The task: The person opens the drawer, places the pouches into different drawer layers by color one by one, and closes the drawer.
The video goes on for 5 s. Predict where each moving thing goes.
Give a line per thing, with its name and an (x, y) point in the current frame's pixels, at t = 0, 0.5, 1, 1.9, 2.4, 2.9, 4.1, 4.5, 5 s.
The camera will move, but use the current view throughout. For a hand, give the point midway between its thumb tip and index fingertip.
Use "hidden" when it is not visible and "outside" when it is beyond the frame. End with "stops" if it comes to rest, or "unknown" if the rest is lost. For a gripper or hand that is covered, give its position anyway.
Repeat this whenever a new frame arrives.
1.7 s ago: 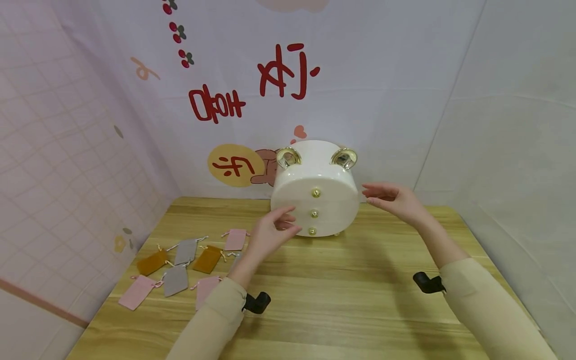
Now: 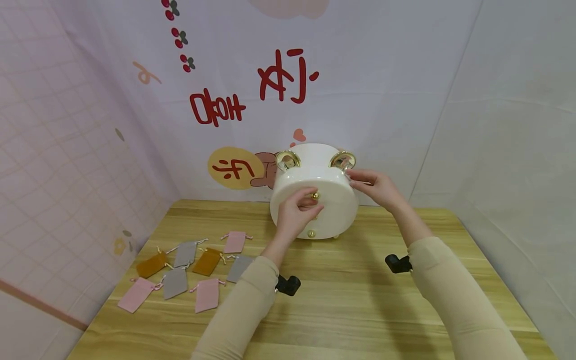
white top drawer with gold knob: (315, 193) (315, 193) (315, 193) (315, 200) (314, 206) (316, 212) (317, 216) stops
left hand: (321, 198) (320, 196) (320, 195) (320, 211) (320, 222) (322, 233) (321, 248) (310, 251) (279, 255)

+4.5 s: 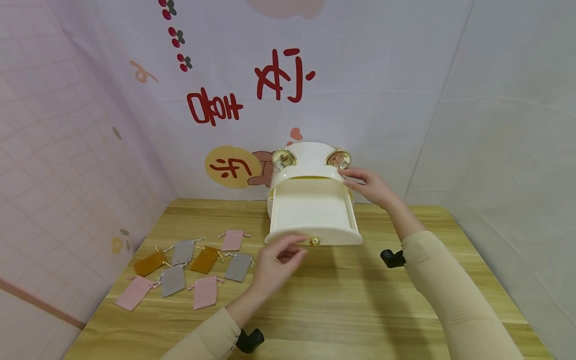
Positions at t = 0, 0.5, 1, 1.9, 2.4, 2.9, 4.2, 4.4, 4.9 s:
pink drawstring pouch: (205, 293) (205, 293) (205, 293) (205, 293) (205, 293) (205, 293) (204, 290) (207, 289) (219, 281)
left hand: (306, 249) (276, 253) (237, 249) (209, 270) (208, 280) (208, 284) (208, 281) (209, 279) (221, 272)

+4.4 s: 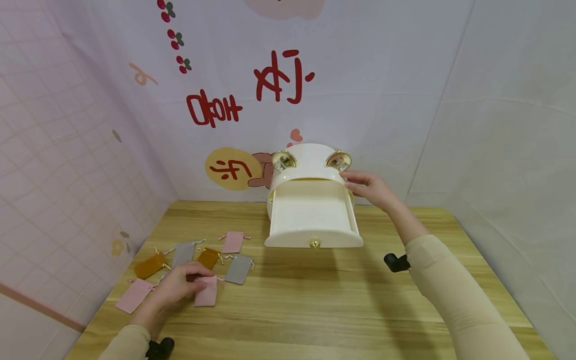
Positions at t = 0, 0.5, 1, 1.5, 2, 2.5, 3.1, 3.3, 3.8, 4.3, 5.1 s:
pink drawstring pouch: (206, 291) (218, 284) (231, 264) (241, 238) (263, 214) (288, 198) (310, 195) (309, 214) stops
left hand: (209, 282) (221, 274) (232, 253) (242, 226) (265, 201) (293, 183) (316, 181) (315, 182) (305, 185) (283, 187) (252, 211)

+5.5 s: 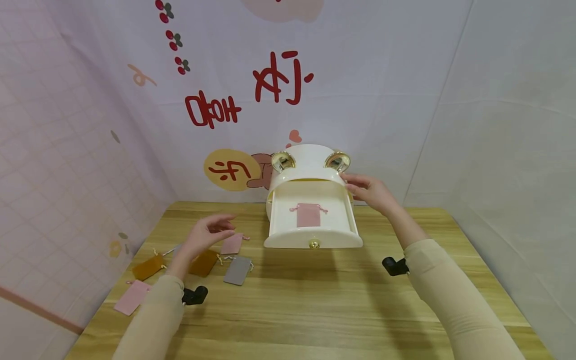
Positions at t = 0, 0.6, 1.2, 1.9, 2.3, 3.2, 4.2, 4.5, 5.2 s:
pink drawstring pouch: (132, 297) (132, 297) (132, 297) (132, 297) (132, 297) (134, 299) (134, 298) (134, 297) (150, 280)
left hand: (233, 225) (196, 242) (163, 256) (144, 277) (144, 282) (143, 291) (140, 292) (139, 288) (146, 269)

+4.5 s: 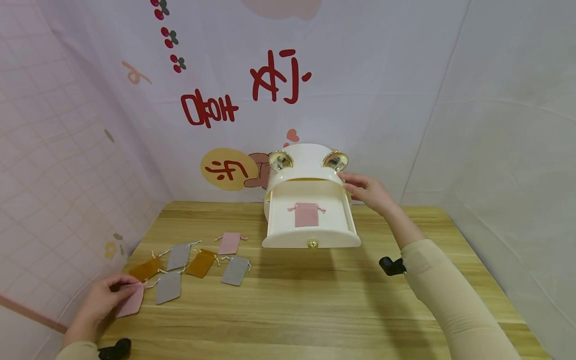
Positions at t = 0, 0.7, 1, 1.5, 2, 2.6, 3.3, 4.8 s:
pink drawstring pouch: (131, 300) (147, 282) (156, 275) (177, 261) (198, 248) (230, 228) (266, 208) (291, 215)
left hand: (135, 290) (142, 271) (149, 264) (174, 249) (196, 234) (230, 215) (268, 193) (287, 194)

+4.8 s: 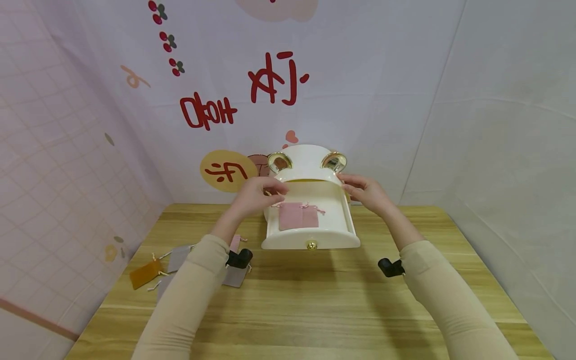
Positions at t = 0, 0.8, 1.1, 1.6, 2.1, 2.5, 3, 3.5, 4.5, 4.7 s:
left hand: (286, 195) (257, 201) (253, 204) (250, 212) (244, 217) (240, 223) (237, 232) (235, 236) (232, 239) (231, 239)

